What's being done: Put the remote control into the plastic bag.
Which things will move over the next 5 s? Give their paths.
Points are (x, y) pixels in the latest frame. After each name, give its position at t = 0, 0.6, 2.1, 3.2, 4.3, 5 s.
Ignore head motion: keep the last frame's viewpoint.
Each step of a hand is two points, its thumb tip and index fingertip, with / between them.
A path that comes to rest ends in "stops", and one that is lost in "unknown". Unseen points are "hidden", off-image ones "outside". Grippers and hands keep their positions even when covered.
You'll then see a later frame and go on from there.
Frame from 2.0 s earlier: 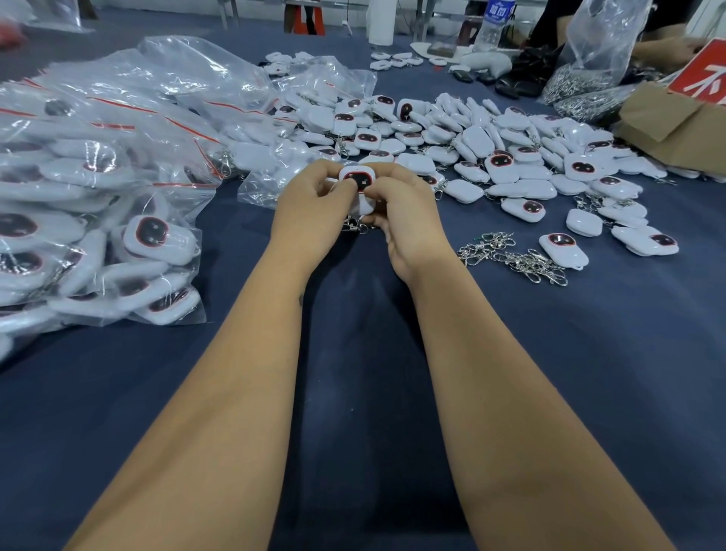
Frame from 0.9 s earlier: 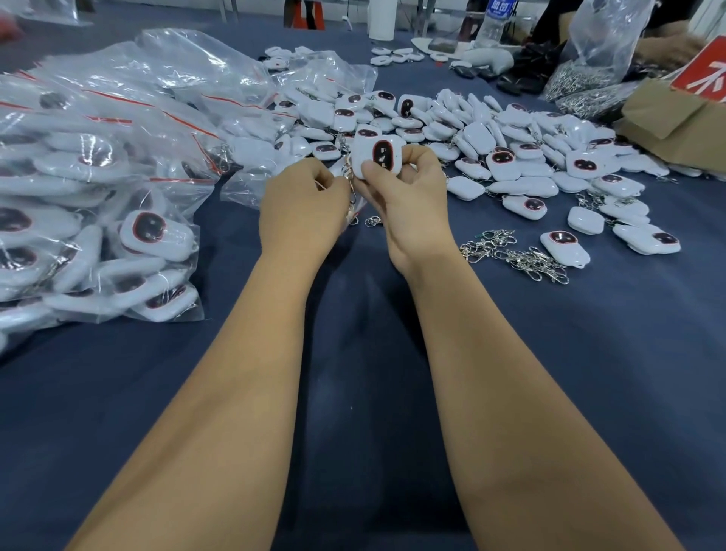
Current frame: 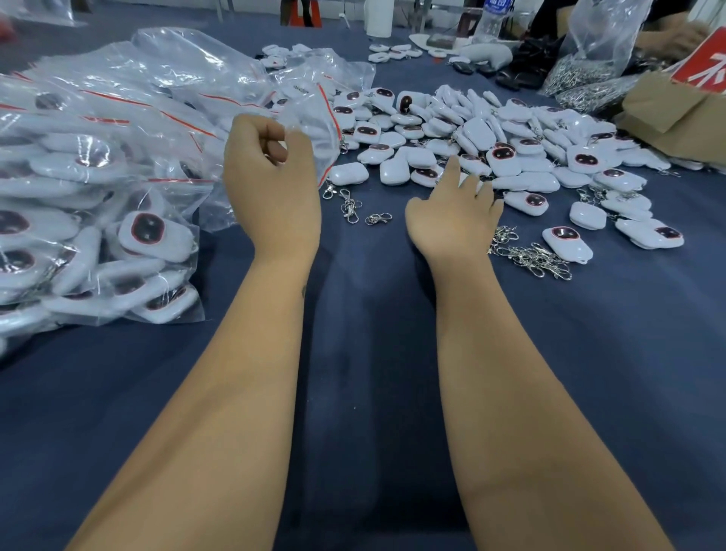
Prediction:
clear zip bag with red seal: (278, 148) (278, 190) (274, 193) (275, 193) (271, 190) (264, 170)
white keychain remote: (439, 184) (395, 184) (365, 181) (365, 183) (369, 163) hidden
left hand: (289, 134)/(287, 137) (326, 187)/(320, 167) (353, 186)/(366, 194) (357, 180)/(356, 190) (340, 172)/(346, 166) (306, 136)/(310, 126)
right hand: (425, 204)/(459, 164) (415, 173)/(406, 188) (357, 194)/(352, 189) (368, 184)/(372, 189) (369, 170)/(381, 159) (352, 195)/(329, 163)

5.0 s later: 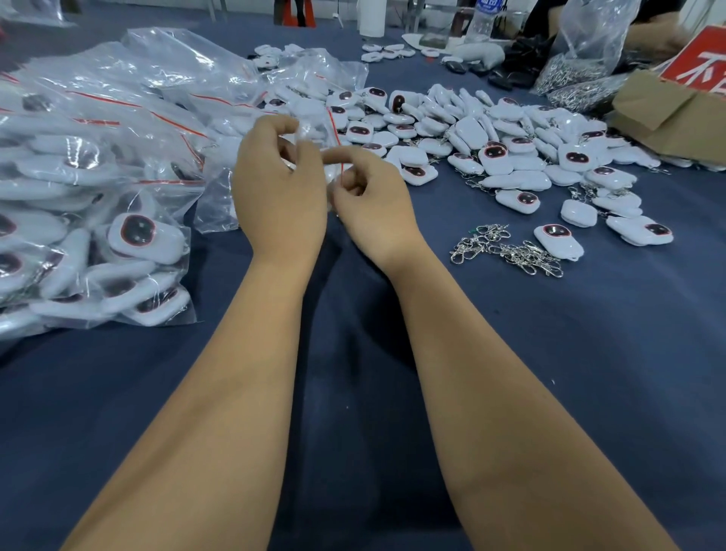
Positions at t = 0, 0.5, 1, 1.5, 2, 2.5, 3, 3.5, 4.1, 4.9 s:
clear zip bag with red seal: (255, 170) (261, 187) (266, 185) stops
white keychain remote: (417, 174) (408, 180) (400, 185) (391, 174) (364, 179) (361, 175) (387, 173) (367, 175) (360, 184) (359, 188)
left hand: (297, 136)/(301, 125) (309, 180)/(318, 179) (321, 188)/(335, 169) (332, 198)/(355, 188) (344, 172)/(345, 209) (345, 182)/(351, 190) (331, 188)/(349, 173) (339, 199)/(362, 187) (352, 181)/(359, 186) (347, 180)/(355, 183)
right hand: (345, 194)/(321, 163) (371, 192)/(385, 150) (392, 197)/(399, 177) (408, 166)/(393, 184) (370, 194)/(360, 159) (369, 197)/(361, 169) (375, 176)/(393, 162) (367, 198)/(362, 166) (359, 203)/(358, 175) (362, 189)/(347, 172)

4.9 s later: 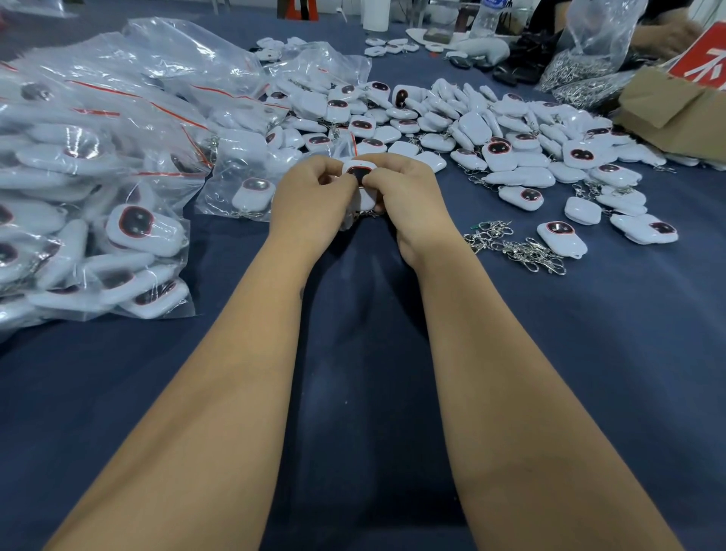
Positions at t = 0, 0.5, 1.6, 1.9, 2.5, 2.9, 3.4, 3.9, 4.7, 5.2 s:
clear zip bag with red seal: (268, 182) (266, 182) (277, 161) (268, 178) (269, 181) (266, 181) (266, 182) (266, 182) (271, 179) (262, 173)
white keychain remote: (378, 171) (378, 171) (378, 171) (375, 177) (375, 159) (365, 165) (361, 169) (360, 172) (406, 133) (331, 171)
left hand: (348, 174)/(356, 178) (347, 178)/(352, 179) (282, 144)/(286, 130) (319, 162)/(326, 137) (321, 183)/(345, 160) (336, 177)/(360, 160) (356, 166)/(366, 164) (352, 173)/(365, 170) (329, 177)/(317, 146) (297, 138)/(306, 130)
right hand: (363, 184)/(348, 166) (364, 190)/(346, 169) (408, 177)/(404, 132) (379, 196)/(373, 161) (387, 148)/(387, 174) (360, 184)/(347, 171) (354, 187)/(348, 185) (360, 171)/(365, 184) (394, 143)/(395, 133) (334, 146)/(330, 145)

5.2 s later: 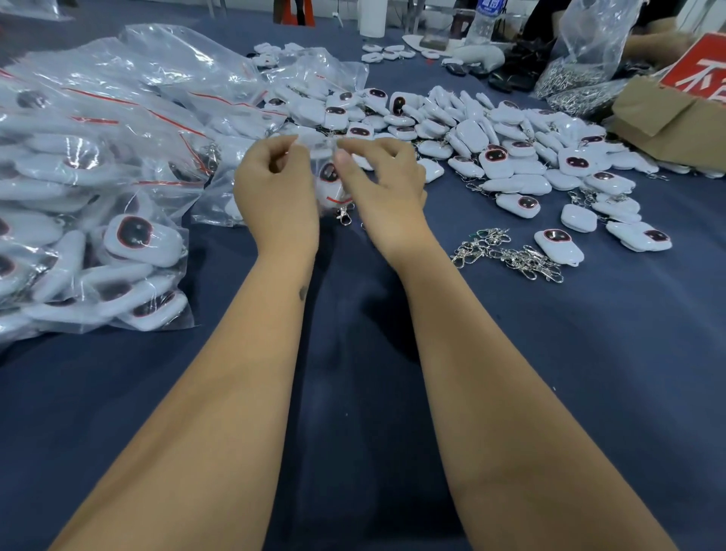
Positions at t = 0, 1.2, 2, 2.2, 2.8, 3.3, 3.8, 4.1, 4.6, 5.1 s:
white keychain remote: (330, 180) (352, 197) hidden hidden hidden hidden hidden hidden hidden hidden
white keychain remote: hidden (416, 162) (360, 177) (361, 187) (364, 172) (363, 180) (363, 181) (362, 181) (355, 159) (332, 183)
left hand: (297, 147)/(305, 139) (325, 189)/(353, 176) (336, 170)/(357, 178) (342, 162)/(356, 178) (355, 172)/(369, 179) (351, 167)/(369, 179) (355, 178)/(359, 197) (352, 178)/(356, 202) (326, 164)/(331, 155) (311, 159)/(320, 155)
right hand: (333, 155)/(329, 154) (428, 165)/(413, 124) (363, 192)/(363, 160) (367, 191)/(364, 175) (361, 190)/(357, 179) (364, 184)/(364, 183) (362, 186)/(365, 186) (359, 189)/(356, 185) (358, 167)/(370, 159) (396, 200)/(397, 158)

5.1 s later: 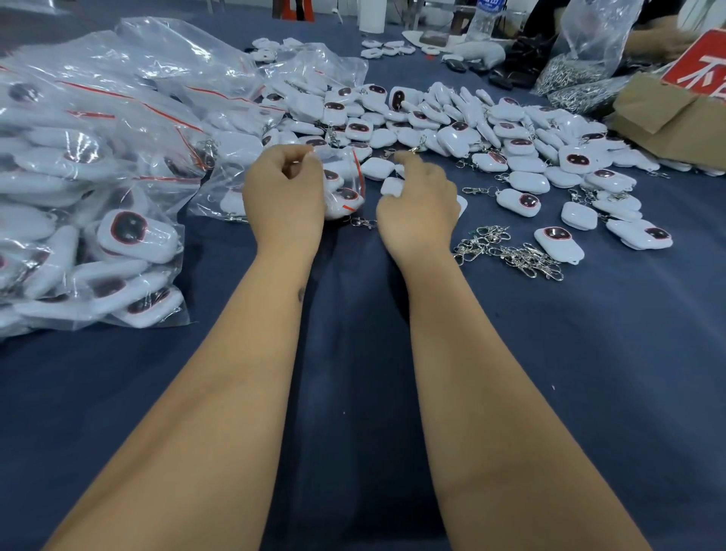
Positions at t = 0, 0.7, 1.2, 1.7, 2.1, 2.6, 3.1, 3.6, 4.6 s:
white keychain remote: (392, 187) (376, 166) (367, 178) (361, 175) (361, 180) (361, 182) (368, 164) (338, 183) hidden
white keychain remote: hidden hidden hidden hidden hidden hidden hidden (423, 190) (395, 192)
left hand: (309, 155)/(318, 151) (330, 182)/(348, 163) (336, 182)/(358, 165) (347, 172)/(358, 177) (345, 179)/(353, 185) (348, 177)/(353, 183) (339, 170)/(345, 164) (313, 142)/(325, 140) (317, 186)/(323, 161)
right hand: (395, 197)/(396, 154) (397, 152)/(382, 177) (364, 193)/(356, 165) (357, 189)/(356, 171) (361, 175)/(364, 180) (361, 176)/(363, 175) (376, 166)/(376, 160) (341, 177)/(330, 176) (398, 198)/(401, 177)

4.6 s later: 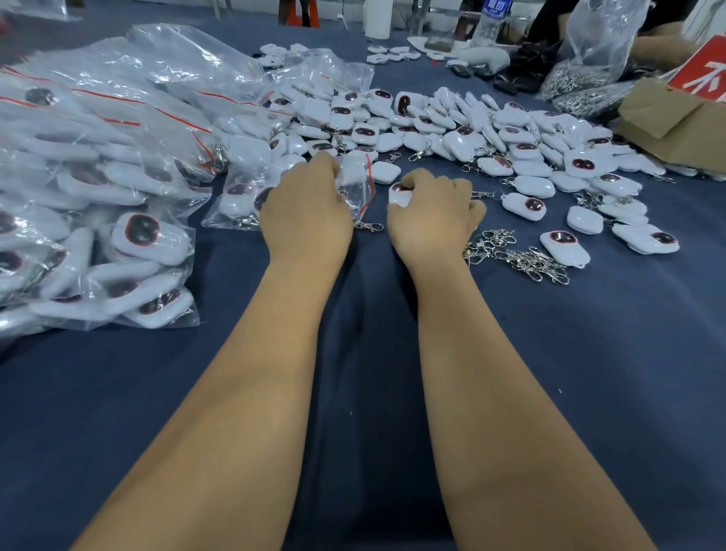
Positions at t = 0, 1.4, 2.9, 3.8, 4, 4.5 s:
clear zip bag with red seal: (278, 191) (271, 196) (272, 195) (268, 168) (269, 164) (256, 186)
white keychain remote: (402, 195) (367, 184) hidden hidden hidden hidden
left hand: (324, 189)/(330, 165) (357, 180)/(362, 184) (340, 174)/(342, 156) (257, 182)/(272, 154) (263, 183)/(279, 157) (296, 178)/(322, 159)
right hand: (403, 202)/(407, 181) (364, 186)/(360, 179) (428, 211)/(443, 189) (347, 144)/(358, 113) (337, 141)/(348, 115) (373, 185)/(361, 167)

